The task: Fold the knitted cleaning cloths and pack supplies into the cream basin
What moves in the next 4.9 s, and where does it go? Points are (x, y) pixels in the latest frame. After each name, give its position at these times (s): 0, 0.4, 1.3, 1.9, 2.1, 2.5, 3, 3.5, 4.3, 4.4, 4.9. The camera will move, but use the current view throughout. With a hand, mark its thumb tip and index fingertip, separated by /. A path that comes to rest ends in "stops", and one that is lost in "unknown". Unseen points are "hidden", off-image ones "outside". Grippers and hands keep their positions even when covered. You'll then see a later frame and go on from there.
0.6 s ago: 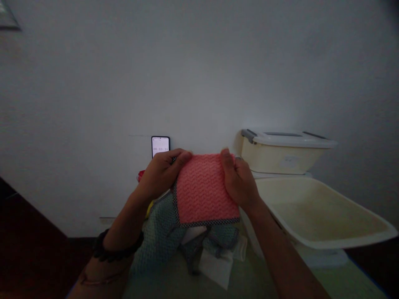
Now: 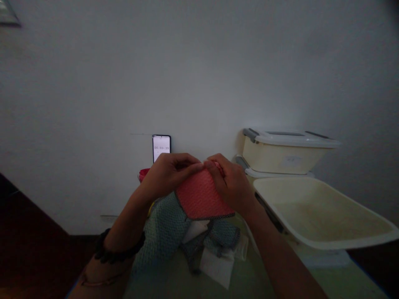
pink knitted cloth: (203, 194) (204, 190) (198, 165) (196, 168) (197, 165) (198, 167) (193, 167) (194, 166) (191, 165) (192, 166) (192, 179)
left hand: (204, 167)/(203, 171) (198, 164)/(200, 164) (188, 161)/(189, 154) (174, 169)/(177, 161) (173, 158)/(173, 153) (177, 165)/(171, 171) (174, 162)/(174, 158) (178, 163)/(173, 163) (180, 155)/(185, 157) (182, 155)/(185, 159) (183, 186)/(184, 189)
right hand: (206, 164)/(204, 169) (218, 156)/(214, 165) (209, 163)/(205, 164) (218, 172)/(211, 155) (221, 160)/(213, 163) (221, 161)/(223, 171) (213, 165)/(211, 163) (216, 164)/(215, 162) (213, 163)/(205, 160) (216, 163)/(207, 163) (202, 175)/(203, 155)

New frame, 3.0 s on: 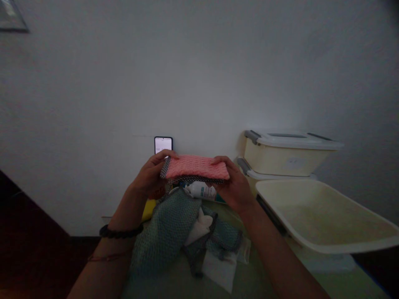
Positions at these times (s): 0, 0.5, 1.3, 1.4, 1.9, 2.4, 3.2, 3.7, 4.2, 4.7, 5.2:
pink knitted cloth: (196, 169) (197, 167) (193, 167) (195, 168) (195, 180) (192, 186) (207, 166) (211, 157) (207, 159) (208, 162) (189, 184)
left hand: (178, 163)/(177, 160) (182, 164)/(177, 165) (183, 157)/(188, 159) (185, 157)/(188, 160) (186, 187)/(186, 191) (188, 203)/(187, 200) (197, 189)/(198, 164) (196, 181)/(198, 171) (199, 179)/(196, 177) (196, 181)/(199, 178) (189, 167)/(185, 168)
right hand: (216, 167)/(214, 165) (219, 166)/(217, 163) (215, 165)/(208, 162) (218, 165)/(210, 164) (204, 177)/(206, 157) (202, 171)/(203, 161) (221, 155)/(225, 153) (228, 152)/(225, 147) (223, 152)/(221, 150) (214, 159)/(212, 154) (191, 182)/(188, 175)

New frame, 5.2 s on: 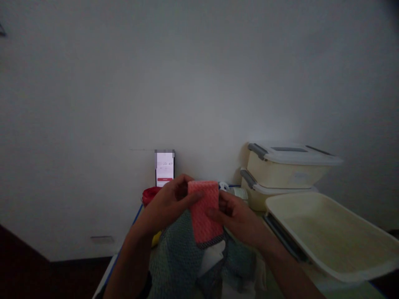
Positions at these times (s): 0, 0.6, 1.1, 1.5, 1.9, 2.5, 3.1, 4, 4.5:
pink knitted cloth: (205, 213) (210, 209) (292, 199) (322, 203) (317, 231) (263, 231) (277, 245) (293, 245) (306, 245)
cream plastic basin: (327, 238) (327, 238) (327, 238) (327, 237) (326, 240) (310, 236) (331, 247) (329, 238) (329, 238)
left hand: (204, 194)/(198, 193) (208, 190)/(199, 195) (245, 187)/(243, 195) (275, 215)/(264, 208) (264, 213)/(258, 204) (259, 211)/(254, 204) (268, 215)/(263, 208) (214, 220)/(215, 219) (197, 235)/(197, 230)
right hand: (208, 211)/(201, 201) (211, 215)/(210, 213) (286, 200)/(279, 194) (314, 201)/(306, 194) (316, 232)/(298, 223) (262, 230)/(263, 234) (283, 254)/(260, 225) (259, 219)/(254, 224) (218, 248)/(211, 239)

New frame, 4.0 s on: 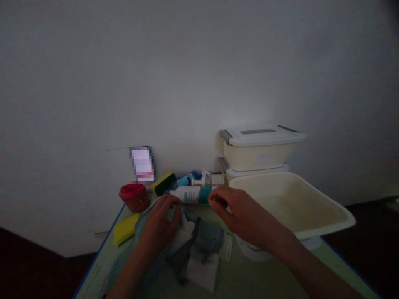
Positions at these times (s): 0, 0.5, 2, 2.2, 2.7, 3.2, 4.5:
white bottle with teal label: (193, 195) (193, 195) (193, 195) (193, 195) (193, 195) (193, 195) (191, 208)
yellow sponge: (126, 229) (126, 229) (140, 210) (170, 214) (181, 218) (180, 220) (162, 223)
large grey-green knitted cloth: (137, 253) (137, 253) (161, 254) (183, 250) (184, 257) (181, 260) outside
left hand: (180, 208)/(182, 207) (173, 223)/(175, 218) (150, 209)/(140, 200) (174, 215)/(166, 198) (184, 221)/(178, 202) (183, 222)/(179, 205) (171, 220)/(167, 203)
right hand: (212, 203)/(209, 208) (192, 231)/(187, 225) (198, 215)/(198, 216) (210, 205)/(208, 205) (203, 210)/(202, 210) (206, 210)/(202, 209) (203, 218)/(202, 201)

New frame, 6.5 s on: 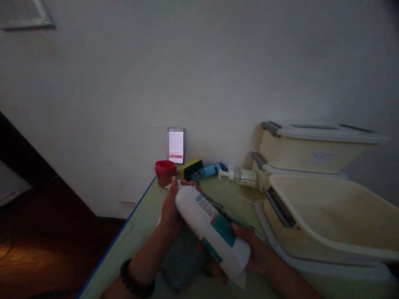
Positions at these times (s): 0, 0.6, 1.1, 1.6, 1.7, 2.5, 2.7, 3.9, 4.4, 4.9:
pink knitted cloth: (321, 217) (321, 217) (321, 217) (321, 217) (321, 217) (321, 217) (321, 217) (321, 217) (230, 198) hidden
cream plastic basin: (337, 223) (337, 223) (337, 223) (337, 223) (337, 223) (324, 204) (287, 210) (262, 202) stops
white bottle with teal label: (212, 230) (221, 237) (237, 188) (286, 172) (293, 166) outside (364, 178) (263, 179) (265, 188) (262, 189)
left hand: (177, 178)/(185, 184) (180, 175)/(193, 176) (201, 141)/(206, 134) (258, 146)/(251, 128) (262, 151)/(259, 140) (269, 182)/(256, 169) (231, 183)/(222, 169) (220, 194)/(229, 193) (233, 221)/(232, 230) unknown
right hand: (234, 225)/(206, 243) (234, 216)/(204, 236) (238, 202)/(226, 180) (285, 189)/(267, 158) (296, 186)/(279, 158) (392, 176)/(371, 158) (353, 198)/(330, 170) (259, 198)/(261, 173) (264, 209)/(264, 182) (264, 210)/(261, 181)

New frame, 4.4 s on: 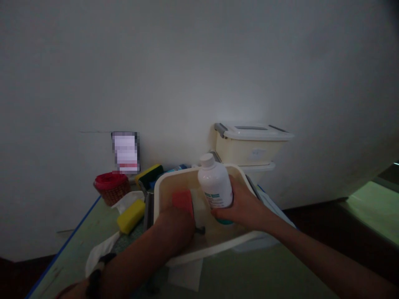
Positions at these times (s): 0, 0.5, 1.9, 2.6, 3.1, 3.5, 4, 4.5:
pink knitted cloth: (183, 208) hidden (190, 217) (190, 217) (190, 217) (190, 217) hidden hidden
cream plastic basin: (209, 213) (209, 213) (204, 215) (230, 206) (272, 203) (265, 204) (269, 206) (269, 206)
white bottle with teal label: (216, 189) (214, 190) hidden (260, 207) stops

